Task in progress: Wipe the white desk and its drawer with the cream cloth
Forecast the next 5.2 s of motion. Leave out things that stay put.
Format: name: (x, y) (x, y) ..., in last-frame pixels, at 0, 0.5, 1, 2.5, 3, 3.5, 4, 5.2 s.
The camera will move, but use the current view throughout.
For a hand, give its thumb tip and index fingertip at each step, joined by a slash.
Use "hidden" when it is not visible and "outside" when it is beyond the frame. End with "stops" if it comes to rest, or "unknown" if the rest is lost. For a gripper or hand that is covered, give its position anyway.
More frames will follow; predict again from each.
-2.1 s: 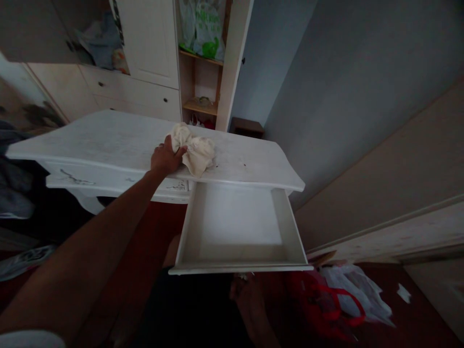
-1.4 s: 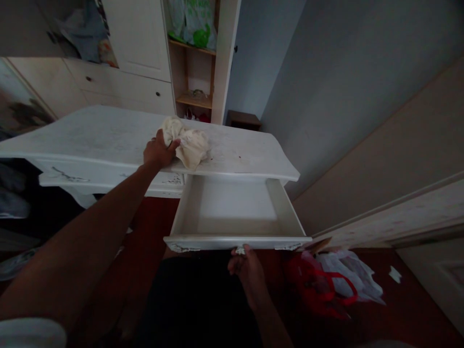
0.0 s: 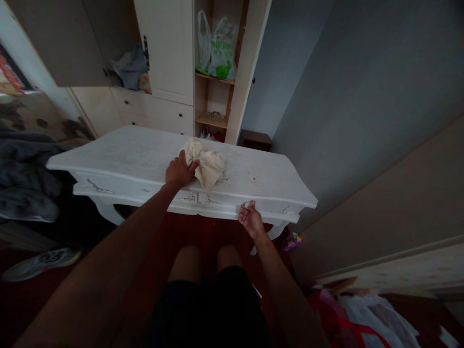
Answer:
cream cloth: (206, 163) (210, 168) (210, 172) (232, 216) (270, 216) (261, 215) (220, 222) (270, 170)
left hand: (199, 161)/(184, 151) (206, 170)/(192, 152) (194, 157)/(199, 162) (186, 162)/(189, 166) (186, 163)/(188, 167) (188, 163)/(189, 167) (188, 164)/(190, 167) (192, 175)/(194, 176)
right hand: (252, 198)/(243, 207) (238, 201)/(235, 218) (196, 183)/(211, 148) (235, 231)/(228, 218) (272, 226)/(267, 215) (262, 224)/(260, 208) (224, 241)/(218, 226) (272, 174)/(279, 158)

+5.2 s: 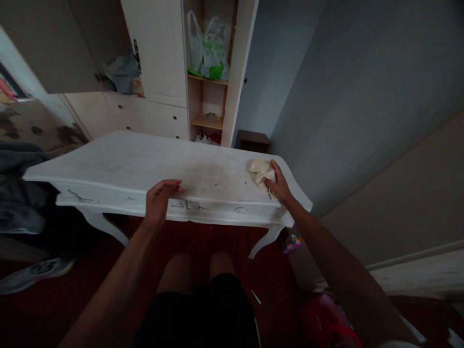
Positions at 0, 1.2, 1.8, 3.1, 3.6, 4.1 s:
cream cloth: (261, 174) (264, 177) (264, 177) (264, 177) (259, 176) (252, 181)
white desk drawer: (238, 210) (239, 212) (237, 243) hidden hidden (233, 261)
left hand: (175, 183)/(179, 184) (240, 213)/(244, 215) (246, 272)/(249, 283) unknown
right hand: (264, 177)/(271, 161) (273, 173)/(275, 168) (273, 172)/(276, 167) (276, 169)/(275, 166) (249, 179)/(265, 168) (252, 189)/(258, 173)

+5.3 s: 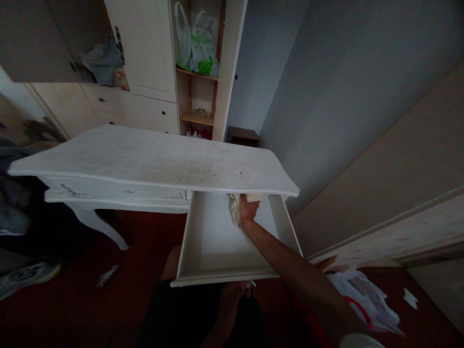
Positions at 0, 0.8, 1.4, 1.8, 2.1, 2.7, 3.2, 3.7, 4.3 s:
cream cloth: hidden (203, 215) (198, 255) (206, 259) (237, 258) (261, 244) (250, 202) (215, 202) (202, 229)

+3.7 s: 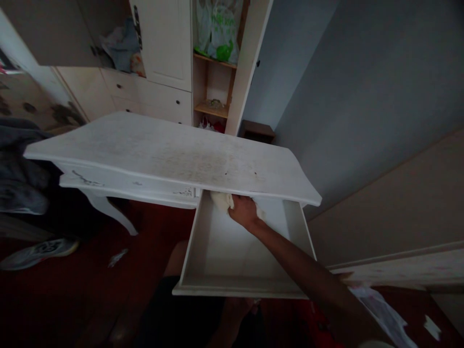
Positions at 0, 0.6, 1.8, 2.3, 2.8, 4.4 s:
cream cloth: (225, 201) (209, 229) (274, 249) (260, 214) (217, 210) (248, 274)
right hand: (231, 207)/(232, 196) (214, 235)/(210, 228) (282, 253)/(273, 245) (265, 203)/(264, 194) (216, 200)/(219, 190) (266, 284)/(241, 274)

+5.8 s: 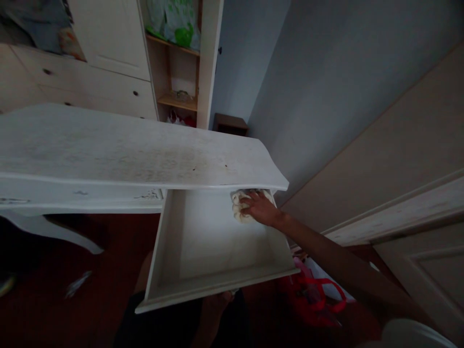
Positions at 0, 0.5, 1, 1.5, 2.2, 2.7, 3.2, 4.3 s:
cream cloth: (243, 205) (250, 158) (238, 158) (250, 162) stops
white desk drawer: (218, 245) (218, 243) (222, 241) (222, 242) (224, 238) (225, 235) (227, 237) (227, 220)
left hand: (232, 288)/(229, 299) (229, 284)/(228, 273) (233, 276)/(234, 284) (227, 290)/(231, 302) (227, 292)/(234, 289) (223, 290)/(234, 288) (230, 289)/(236, 292) (231, 241)/(238, 250)
right hand: (246, 213)/(241, 214) (262, 168)/(245, 157) (248, 168)/(238, 155) (269, 148)/(265, 147) (276, 159)/(273, 163) (277, 160)/(272, 163) unknown

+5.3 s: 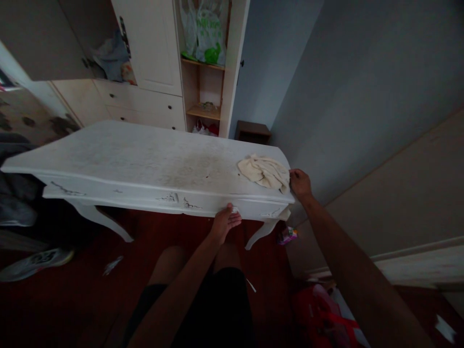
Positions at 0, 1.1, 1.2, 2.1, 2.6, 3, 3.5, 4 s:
cream cloth: (264, 172) (264, 172) (264, 172) (248, 172) (200, 220) (185, 207) (203, 211) (218, 227)
left hand: (233, 202)/(236, 212) (176, 158)/(181, 161) (169, 158)/(171, 159) (155, 151)/(155, 151) stops
right hand: (291, 172)/(287, 175) (290, 171)/(287, 175) (290, 170)/(287, 175) (249, 177)/(255, 168) (211, 230)/(204, 208) (197, 214)/(181, 201) (216, 216)/(203, 205) (233, 230)/(219, 219)

